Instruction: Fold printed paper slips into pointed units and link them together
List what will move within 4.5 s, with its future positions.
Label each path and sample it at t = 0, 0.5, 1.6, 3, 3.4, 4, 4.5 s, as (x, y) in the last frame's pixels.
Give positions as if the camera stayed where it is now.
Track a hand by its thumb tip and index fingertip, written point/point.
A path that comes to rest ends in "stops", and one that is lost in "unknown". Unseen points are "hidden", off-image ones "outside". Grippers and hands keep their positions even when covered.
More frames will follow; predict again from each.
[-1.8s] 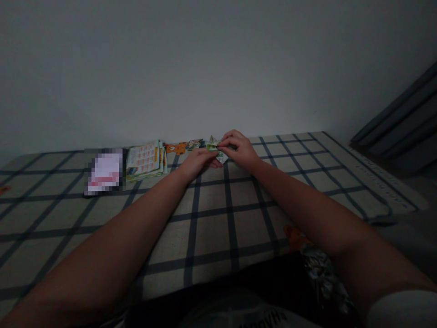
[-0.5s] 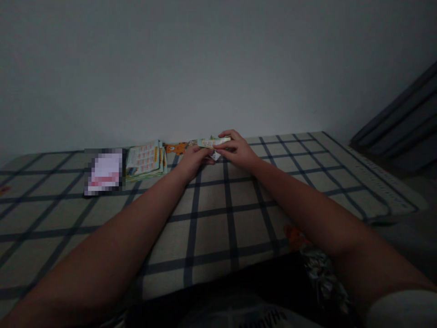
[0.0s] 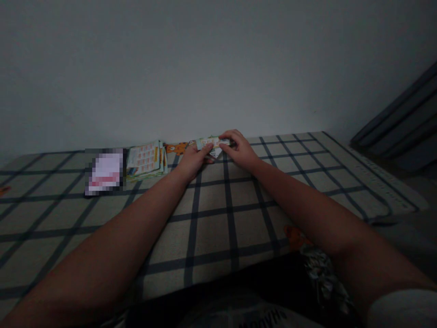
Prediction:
left hand: (216, 144)/(215, 145) (215, 142)/(215, 145) (219, 149)/(217, 145) (217, 146)/(215, 149) (215, 142)/(214, 148) (202, 133)/(211, 145) (219, 149)/(216, 150)
right hand: (220, 145)/(218, 139) (219, 143)/(224, 148) stops

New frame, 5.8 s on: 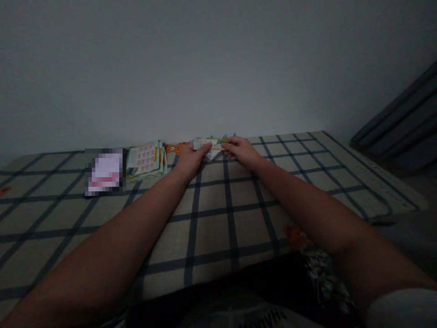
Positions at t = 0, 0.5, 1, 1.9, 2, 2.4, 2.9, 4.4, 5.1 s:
folded green and white printed paper slip: (212, 146) (212, 144) (213, 140) (214, 141) (214, 140) (216, 139) (217, 141) (216, 152) (217, 155)
left hand: (214, 144)/(211, 148) (214, 142)/(213, 144) (213, 142)/(211, 141) (213, 149)/(209, 137) (214, 148)/(208, 135) (217, 146)/(210, 139) (218, 149)/(214, 144) (222, 154)/(219, 155) (219, 154)/(217, 156)
right hand: (218, 146)/(223, 149) (219, 140)/(223, 147) (222, 136)/(223, 142) (225, 144)/(223, 141) (226, 143)/(224, 141) (230, 141)/(227, 139) (229, 142)/(227, 140) (219, 144)/(221, 137) (219, 143)/(224, 149)

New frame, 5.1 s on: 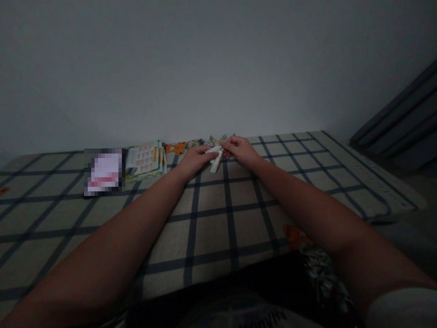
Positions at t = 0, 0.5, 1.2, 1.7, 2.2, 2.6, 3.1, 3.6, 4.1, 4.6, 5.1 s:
folded green and white printed paper slip: (216, 155) (217, 153) (215, 149) (215, 150) (213, 148) (213, 147) (210, 144) (210, 143) (217, 154) (218, 158) (219, 158)
left hand: (219, 154)/(216, 156) (220, 151)/(217, 157) (216, 148)/(213, 156) (217, 148)/(210, 156) (215, 145)/(207, 156) (214, 145)/(206, 156) (210, 141)/(204, 152) (210, 139)/(204, 150) (219, 151)/(213, 159) (222, 155)/(218, 161) (222, 157)/(219, 161)
right hand: (218, 143)/(224, 149) (216, 145)/(222, 151) (217, 147)/(220, 151) (217, 149)/(221, 153) (215, 150)/(220, 156) (216, 150)/(220, 156) (215, 151)/(219, 157) (215, 153)/(222, 159) (215, 148)/(221, 153) (216, 144)/(224, 154) (220, 141)/(224, 153)

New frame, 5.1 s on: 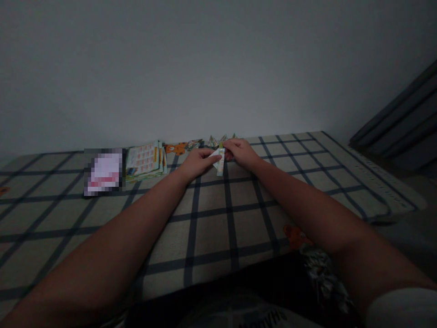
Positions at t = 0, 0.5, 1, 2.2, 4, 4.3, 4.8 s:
folded green and white printed paper slip: (219, 159) (218, 155) (218, 150) stops
left hand: (223, 157)/(219, 162) (220, 151)/(215, 161) (218, 148)/(215, 150) (221, 153)/(220, 144) unknown
right hand: (220, 142)/(225, 153) (219, 139)/(224, 150) (217, 144)/(224, 150) (215, 149)/(219, 149) (222, 151)/(211, 147) (222, 150)/(212, 148) (215, 150)/(216, 151)

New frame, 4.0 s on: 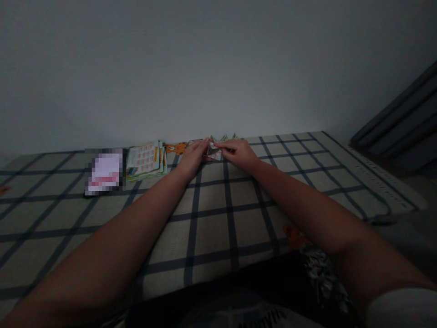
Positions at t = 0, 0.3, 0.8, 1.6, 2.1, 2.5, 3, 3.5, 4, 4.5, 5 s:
folded green and white printed paper slip: (214, 149) (215, 149) (215, 148) (218, 145) stops
right hand: (222, 150)/(212, 147) (222, 150)/(212, 148) (215, 150)/(216, 151) (218, 147)/(222, 150) (218, 147)/(218, 148) (218, 148)/(219, 150) stops

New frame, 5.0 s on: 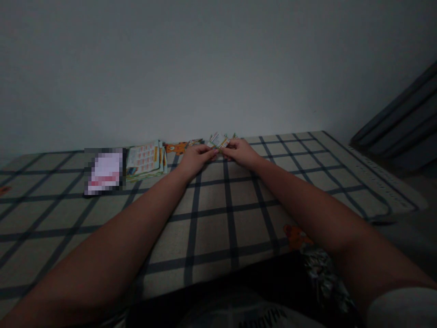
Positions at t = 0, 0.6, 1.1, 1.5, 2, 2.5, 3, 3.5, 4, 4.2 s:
folded green and white printed paper slip: (218, 141) (216, 141) (217, 140) (216, 143) (217, 145) (217, 145) (219, 148) (220, 153) (216, 148) (214, 147)
left hand: (219, 151)/(215, 158) (218, 148)/(213, 154) (220, 149)/(215, 157) (220, 153)/(214, 158) (216, 144)/(217, 149) (211, 142)/(213, 150) (218, 150)/(218, 152) (223, 154)/(221, 156) (220, 151)/(217, 150) (219, 149)/(216, 149)
right hand: (218, 150)/(219, 152) (218, 143)/(224, 148) (218, 143)/(223, 147) (219, 145)/(224, 147) (220, 143)/(225, 145) (219, 144)/(224, 145) (221, 146)/(224, 146) (217, 146)/(220, 147) (219, 147)/(222, 150) (218, 149)/(218, 143)

